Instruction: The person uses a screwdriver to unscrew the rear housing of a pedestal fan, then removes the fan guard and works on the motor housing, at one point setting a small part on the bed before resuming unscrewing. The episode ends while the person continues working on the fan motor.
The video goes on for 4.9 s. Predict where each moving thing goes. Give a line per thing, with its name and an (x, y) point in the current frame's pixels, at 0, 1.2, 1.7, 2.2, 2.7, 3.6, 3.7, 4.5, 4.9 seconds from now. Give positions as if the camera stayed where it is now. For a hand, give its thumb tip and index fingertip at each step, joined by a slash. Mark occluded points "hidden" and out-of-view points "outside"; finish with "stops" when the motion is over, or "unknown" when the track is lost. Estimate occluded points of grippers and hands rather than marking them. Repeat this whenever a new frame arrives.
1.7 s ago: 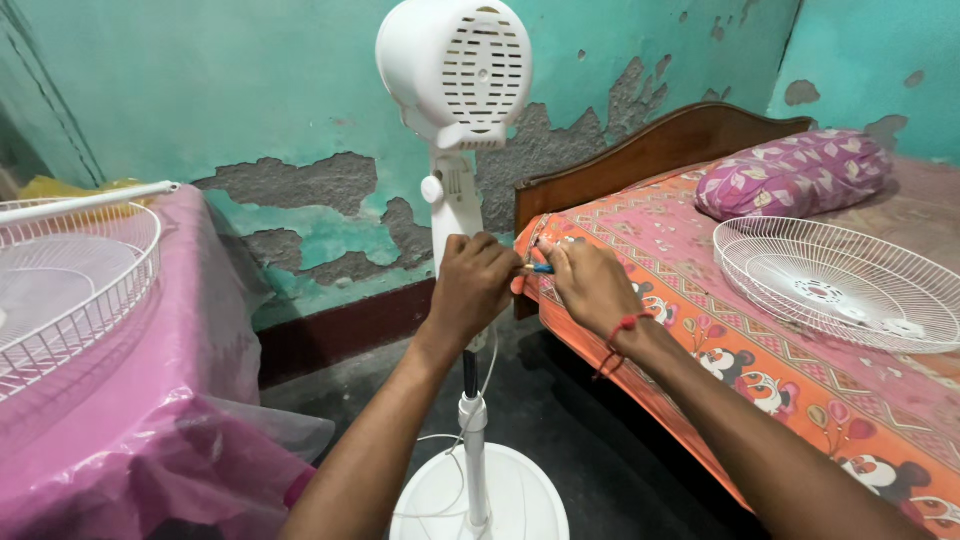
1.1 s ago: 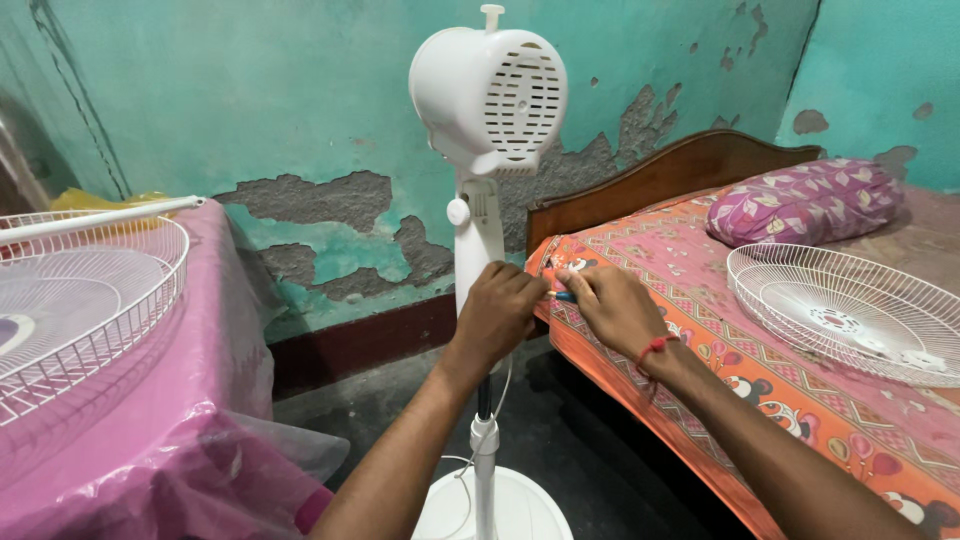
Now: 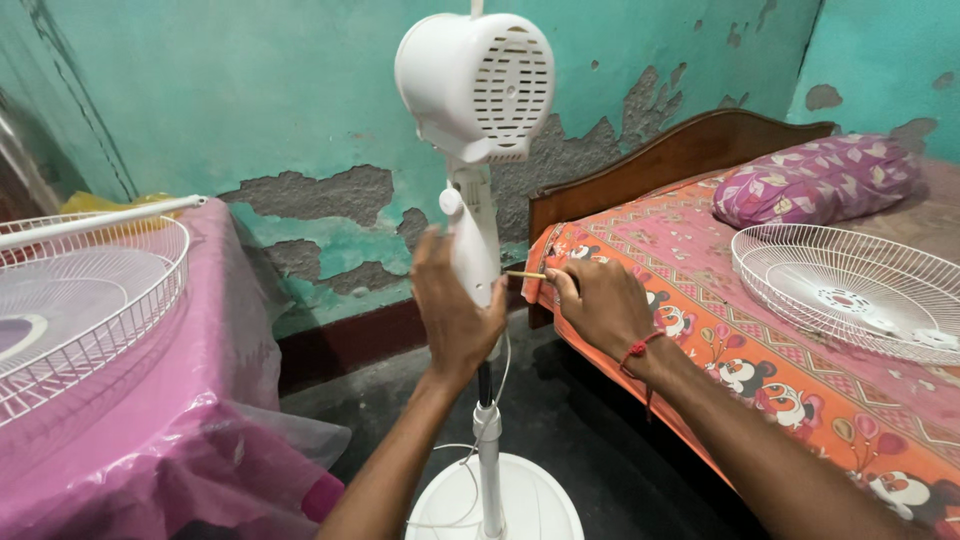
white pedestal fan: (478, 267) (509, 277) (506, 276) (504, 279) (497, 281) (471, 284) stops
blue-handled screwdriver: (546, 278) (596, 322) (584, 373) (577, 369) (554, 360) (517, 360) (520, 360) (537, 346) (537, 353)
left hand: (507, 278)/(460, 227) (527, 294)/(533, 265) (526, 288)/(518, 262) (528, 289)/(512, 264) (527, 325)/(485, 277) (506, 355)/(501, 343) (507, 356)/(501, 343) (520, 346)/(512, 331) (517, 341)/(514, 332)
right hand: (553, 273)/(556, 282) (596, 321)/(596, 307) (583, 369)/(583, 361) (578, 369)/(576, 364) (557, 359)/(558, 356) (518, 369)/(523, 357) (519, 367)/(525, 357) (544, 346)/(545, 345) (533, 353)/(540, 346)

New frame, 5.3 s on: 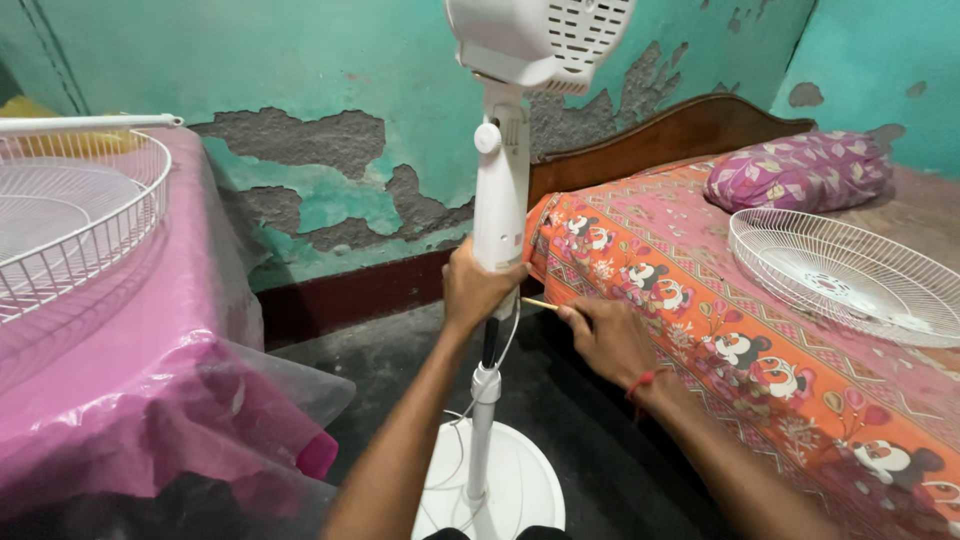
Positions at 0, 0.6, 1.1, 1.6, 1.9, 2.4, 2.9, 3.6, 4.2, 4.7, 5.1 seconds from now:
white pedestal fan: (499, 237) (501, 239) (508, 242) (523, 243) (532, 243) (534, 234) (538, 212) (534, 209) (536, 214) (533, 207) (555, 231)
blue-handled screwdriver: (558, 309) (565, 323) (567, 322) (581, 325) (588, 326) (619, 293) (654, 324) (603, 336) (587, 324) (589, 318) (589, 300)
left hand: (526, 265)/(497, 237) (527, 273)/(514, 246) (547, 316)/(518, 267) (561, 324)/(574, 301) (573, 275)/(534, 256) (557, 286)/(554, 270) (563, 261)/(554, 245) (557, 259)/(544, 242) (561, 263)/(547, 248) (558, 257)/(535, 233) (574, 311)/(581, 295)
right hand: (564, 311)/(564, 316) (564, 331)/(572, 327) (571, 306)/(561, 333) (585, 334)/(586, 327) (592, 311)/(594, 333) (636, 295)/(623, 299) (650, 327)/(646, 316) (609, 351)/(608, 337) (589, 338)/(590, 333) (593, 326)/(590, 318) (592, 301)/(592, 295)

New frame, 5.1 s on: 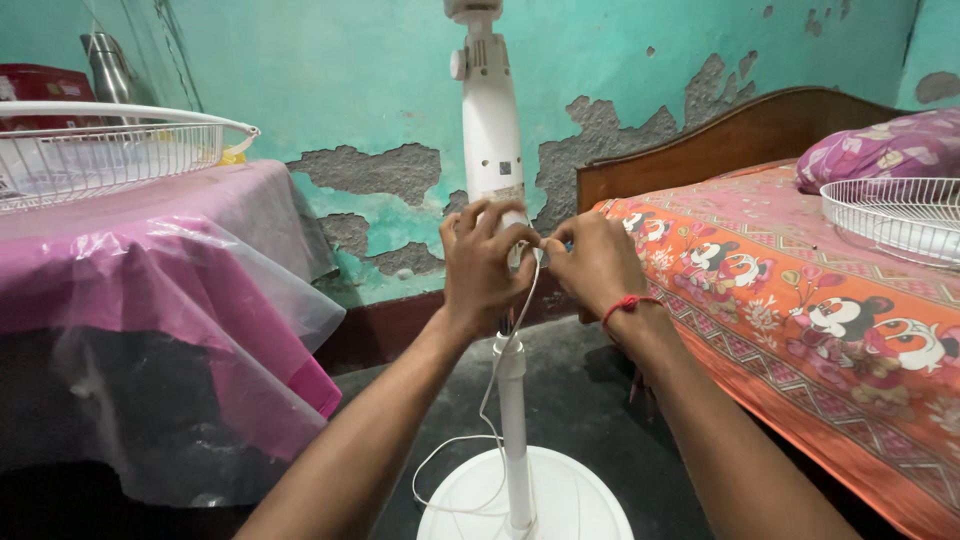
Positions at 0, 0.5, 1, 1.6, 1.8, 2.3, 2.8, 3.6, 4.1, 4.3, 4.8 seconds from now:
blue-handled screwdriver: (547, 245) (552, 247) (558, 243) (565, 247) (568, 243) (550, 251) (556, 244) (556, 243) stops
left hand: (530, 255)/(532, 233) (535, 252)/(535, 243) (546, 249)/(549, 238) (555, 250)/(554, 239) (550, 245)/(554, 237) (549, 256)/(550, 239) (527, 222)/(517, 210) (525, 220)/(495, 194) stops
right hand: (547, 242)/(554, 242) (563, 253)/(567, 240) (559, 237)/(592, 257) (576, 223)/(597, 266) (569, 246)/(584, 237) (564, 233)/(577, 268) (565, 251)/(568, 237) (566, 256)/(569, 242) (569, 216)/(576, 223) (571, 224)/(582, 215) (567, 228)/(572, 205)

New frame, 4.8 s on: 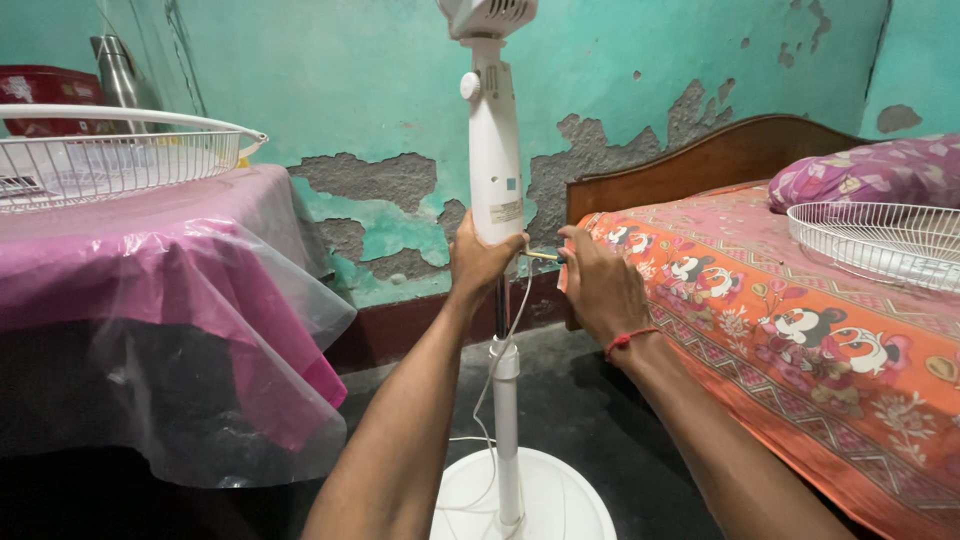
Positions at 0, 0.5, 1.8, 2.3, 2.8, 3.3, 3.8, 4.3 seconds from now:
blue-handled screwdriver: (557, 256) (560, 260) (549, 262) (553, 262) (550, 266) (553, 276) (588, 272) (542, 291)
left hand: (524, 239)/(498, 215) (525, 239)/(505, 214) (524, 242)/(507, 217) (525, 242)/(509, 218) (527, 242)/(511, 218) (527, 244)/(512, 220) (516, 244)/(514, 221) (506, 230)/(506, 223)
right hand: (563, 249)/(568, 228) (572, 267)/(580, 258) (561, 247)/(559, 249) (564, 272)/(569, 265) (559, 261)/(574, 279) (570, 269)/(563, 296) (592, 275)/(594, 268) (545, 301)/(546, 285)

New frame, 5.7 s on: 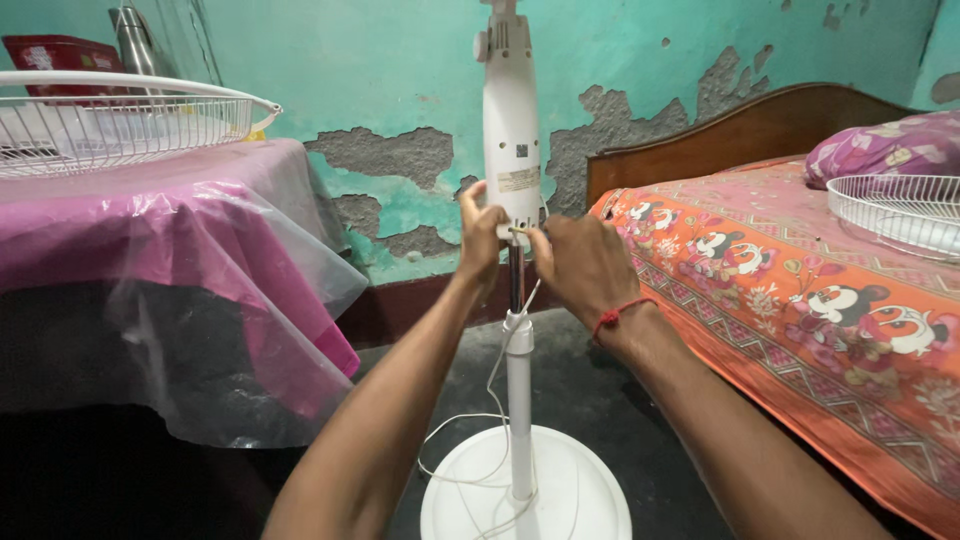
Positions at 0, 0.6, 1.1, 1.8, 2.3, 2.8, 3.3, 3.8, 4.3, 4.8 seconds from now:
blue-handled screwdriver: (534, 233) (538, 233) (534, 240) (532, 232) (521, 245) (526, 251) (525, 252) (518, 245) (520, 234) (515, 232)
left hand: (510, 206)/(492, 179) (524, 235)/(532, 224) (519, 242)/(522, 228) (513, 238)/(511, 228) (513, 244)/(510, 231) (512, 247)/(472, 198) (513, 240)/(492, 220) (514, 236)/(494, 218) (507, 233)/(506, 222) (525, 222)/(517, 203)
right hand: (530, 234)/(552, 244) (541, 248)/(552, 235) (520, 248)/(558, 261) (512, 235)/(556, 251) (533, 266)/(543, 256) (529, 263)/(546, 257) (522, 273)/(540, 264) (518, 259)/(537, 256) (505, 250)/(542, 243) (529, 248)/(538, 243)

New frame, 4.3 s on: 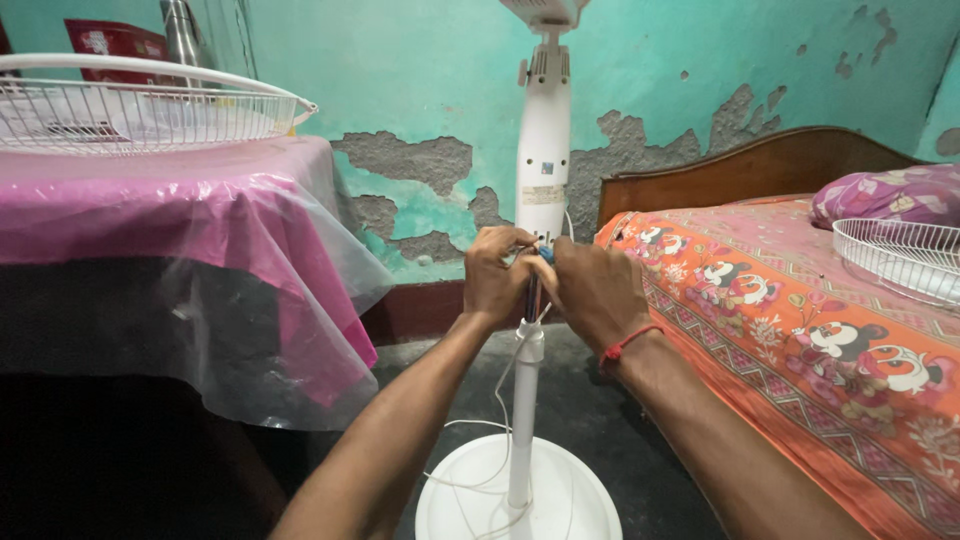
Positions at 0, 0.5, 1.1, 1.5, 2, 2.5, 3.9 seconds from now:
blue-handled screwdriver: (546, 252) (541, 249) (587, 238) (582, 254) (572, 259) (581, 251) (647, 232)
left hand: (530, 249)/(531, 239) (547, 240)/(540, 220) (555, 249)/(519, 218) (557, 252)/(549, 240) (550, 254)/(544, 238) (549, 247)/(553, 236) (567, 208)/(561, 202)
right hand: (531, 266)/(565, 262) (554, 266)/(562, 262) (590, 233)/(608, 249) (594, 230)/(609, 276) (583, 267)/(599, 278) (592, 269)/(592, 254) (632, 227)/(615, 226)

